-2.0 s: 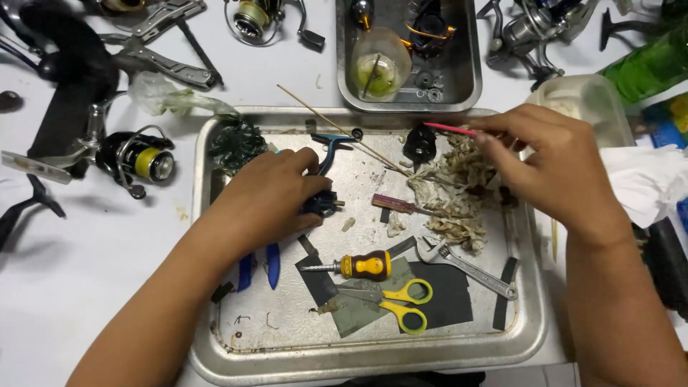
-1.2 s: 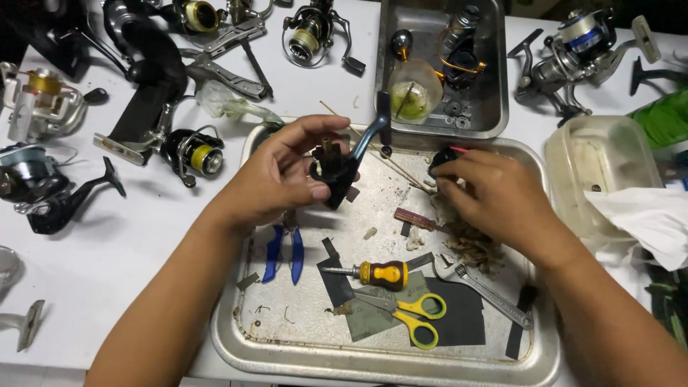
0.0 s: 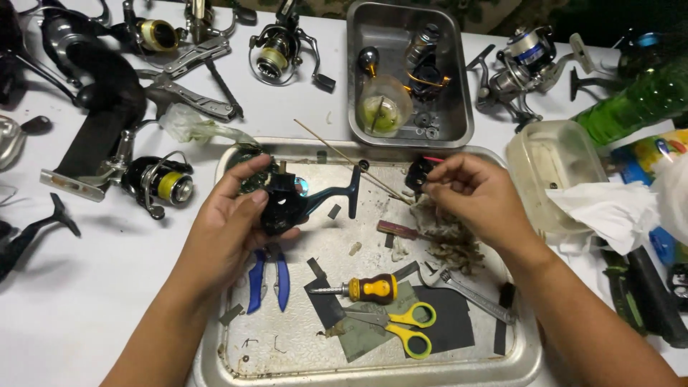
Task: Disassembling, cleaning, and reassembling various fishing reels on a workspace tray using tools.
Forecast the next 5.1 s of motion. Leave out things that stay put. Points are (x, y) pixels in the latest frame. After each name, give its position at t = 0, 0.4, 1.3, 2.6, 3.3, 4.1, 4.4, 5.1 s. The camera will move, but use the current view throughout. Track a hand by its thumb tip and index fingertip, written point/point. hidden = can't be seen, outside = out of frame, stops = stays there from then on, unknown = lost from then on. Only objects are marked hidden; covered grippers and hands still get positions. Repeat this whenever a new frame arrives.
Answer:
black and blue reel body: (288, 210) (309, 228) (311, 246) (315, 250) stops
white tissue: (606, 211) (606, 211) (606, 211) (600, 212) (608, 290) (585, 280) stops
brass pinion gear shaft: (426, 183) (451, 189) hidden (368, 187) (351, 170) (374, 186) (364, 188) (367, 189)
left hand: (265, 195)/(270, 163) (291, 208)/(297, 180) (302, 237)/(294, 194) (369, 194)/(367, 189) (353, 179)/(354, 170) (373, 191)/(372, 188) (361, 182)/(372, 184) (365, 189)/(370, 188)
right hand: (427, 189)/(431, 182) (461, 192)/(454, 174) (426, 193)/(417, 186) (628, 209)/(631, 168) (631, 280)/(639, 257) (370, 190)/(373, 177) (368, 194)/(360, 172) (367, 189)/(366, 179)

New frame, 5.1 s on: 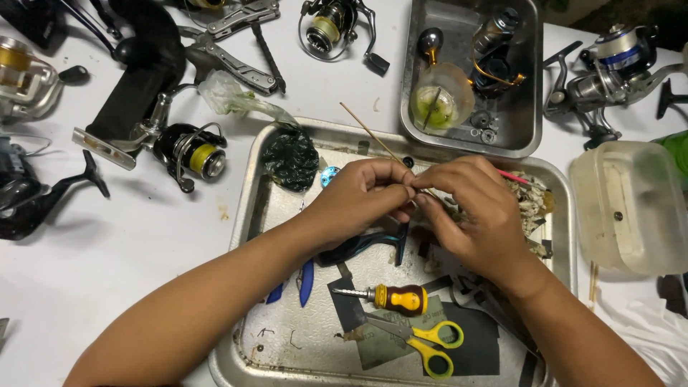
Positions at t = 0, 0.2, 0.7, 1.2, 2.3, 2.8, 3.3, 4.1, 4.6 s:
black and blue reel body: (342, 250) (342, 250) (342, 250) (342, 250) (342, 250) (342, 250) (344, 243) (421, 205) (410, 218)
brass pinion gear shaft: (415, 192) (415, 193) (422, 192) hidden hidden hidden hidden hidden (450, 214)
small ball bearing: hidden hidden hidden hidden (608, 220) hidden hidden (623, 223) (623, 223)
left hand: (411, 192)/(416, 191) (408, 192)/(415, 192) (413, 193)/(420, 189) (377, 165)/(385, 155) (358, 134)/(364, 133) (355, 128)/(366, 123) (341, 118)/(359, 120) (434, 219)/(445, 174) (430, 240)/(430, 226)
right hand: (416, 194)/(418, 183) (417, 193)/(419, 184) (428, 193)/(429, 183) (672, 220)/(671, 217) (618, 201)/(610, 190) (605, 193)/(595, 185) (379, 255)/(382, 229) (464, 229)/(469, 219) (456, 227)/(456, 212)

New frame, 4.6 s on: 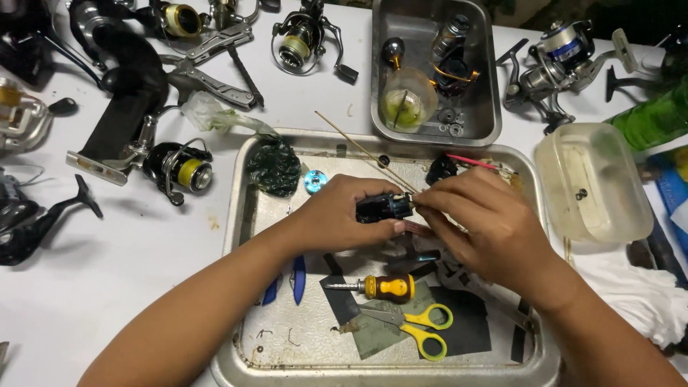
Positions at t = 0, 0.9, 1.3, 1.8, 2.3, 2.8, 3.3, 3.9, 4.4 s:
brass pinion gear shaft: (414, 200) (414, 213) (415, 214) (416, 213) (415, 213) (419, 213) (419, 213) (452, 192) (444, 192)
left hand: (401, 226)/(402, 215) (399, 233)/(403, 222) (398, 233)/(401, 226) (398, 234)/(401, 227) (397, 234)/(409, 214) (395, 235)/(419, 201) (392, 234)/(419, 200) (380, 216)/(403, 192) (381, 211)/(402, 185)
right hand: (421, 211)/(419, 197) (416, 217)/(420, 209) (416, 221)/(421, 211) (415, 220)/(419, 209) (416, 220)/(422, 212) (418, 220)/(423, 208) (423, 219)/(428, 205) (466, 193)/(466, 189) (457, 194)/(458, 193)

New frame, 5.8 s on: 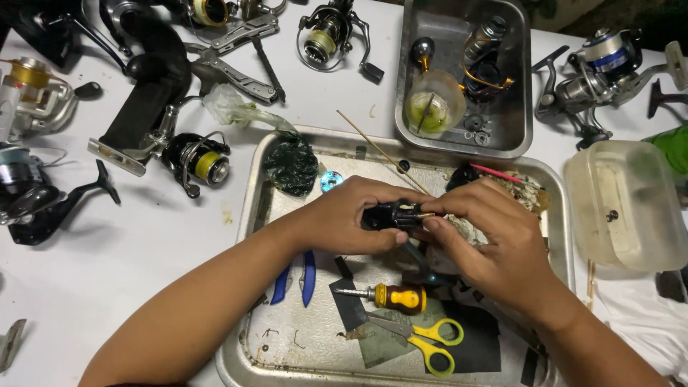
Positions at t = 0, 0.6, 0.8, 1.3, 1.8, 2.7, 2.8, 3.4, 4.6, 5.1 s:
black and blue reel body: (388, 216) (391, 222) (391, 223) (397, 219) (397, 220) (396, 220) (397, 219) (399, 211) stops
brass pinion gear shaft: (427, 215) (427, 224) (428, 226) (427, 218) (426, 219) (427, 221) (429, 219) (434, 212) (442, 214) (441, 211)
left hand: (404, 236)/(432, 206) (404, 243)/(432, 221) (405, 244)/(436, 216) (407, 237)/(430, 197) (409, 240)/(431, 199) (405, 240)/(432, 200) (408, 238)/(435, 200) (416, 231)/(435, 187) (416, 214)/(435, 194) (414, 221)/(417, 200)
right hand: (430, 218)/(426, 210) (424, 228)/(429, 221) (426, 229)/(431, 220) (427, 224)/(426, 217) (427, 225)/(427, 215) (426, 228)/(430, 219) (427, 225)/(432, 216) (434, 214)/(435, 211) (437, 214)/(439, 198) (423, 213)/(429, 213)

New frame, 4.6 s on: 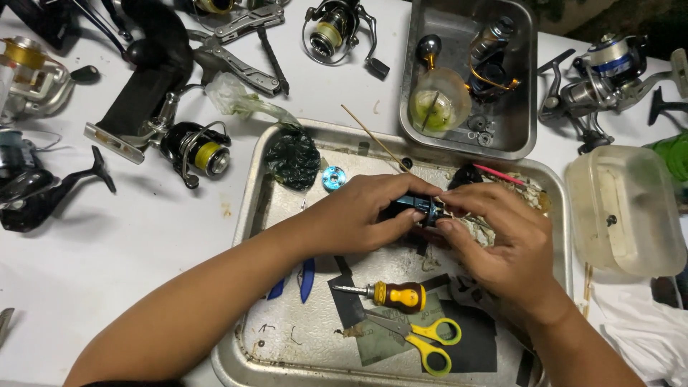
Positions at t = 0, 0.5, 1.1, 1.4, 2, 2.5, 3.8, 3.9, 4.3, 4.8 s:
black and blue reel body: (411, 209) (406, 209) (406, 204) (407, 193) (404, 195) stops
left hand: (420, 213)/(440, 193) (417, 220)/(420, 199) (423, 218)/(428, 178) (413, 201)/(410, 179) (410, 203)/(411, 183) (410, 206)/(412, 185) (411, 207)/(412, 188) (412, 208)/(411, 189) (413, 211)/(412, 192) (408, 203)/(410, 186)
right hand: (441, 214)/(444, 197) (428, 212)/(435, 213) (435, 193)/(435, 192) (442, 213)/(446, 199) (443, 207)/(444, 204) (448, 209)/(443, 206) (444, 211)/(447, 204) (448, 214)/(445, 215) (451, 214)/(447, 219) (439, 215)/(440, 208)

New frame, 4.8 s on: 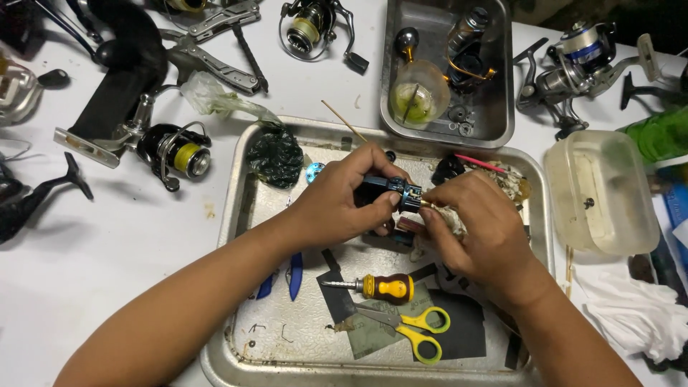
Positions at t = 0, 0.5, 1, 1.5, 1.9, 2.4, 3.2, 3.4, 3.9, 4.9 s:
black and blue reel body: (385, 192) (385, 193) (382, 192) (383, 194) (382, 194) (383, 194) (383, 188) (381, 180) (402, 183) (382, 185)
brass pinion gear shaft: (425, 202) (423, 200) (418, 196) (416, 199) (415, 200) (415, 200) (425, 190) (417, 181) (411, 192) (420, 195)
left hand: (391, 195)/(393, 178) (392, 192)/(394, 179) (394, 185)/(393, 178) (391, 187)/(392, 180) (392, 188)/(393, 181) (392, 188)/(393, 180) (390, 179)/(399, 170) (386, 171)/(396, 159) (388, 184)/(396, 164) (390, 192)/(391, 172)
right hand: (422, 206)/(423, 199) (426, 193)/(421, 204) (414, 199)/(416, 194) (419, 196)/(418, 207) (417, 197)/(415, 202) (419, 196)/(418, 205) (408, 222)/(422, 192) (403, 231)/(415, 187) (426, 223)/(422, 206) (423, 203)/(422, 197)

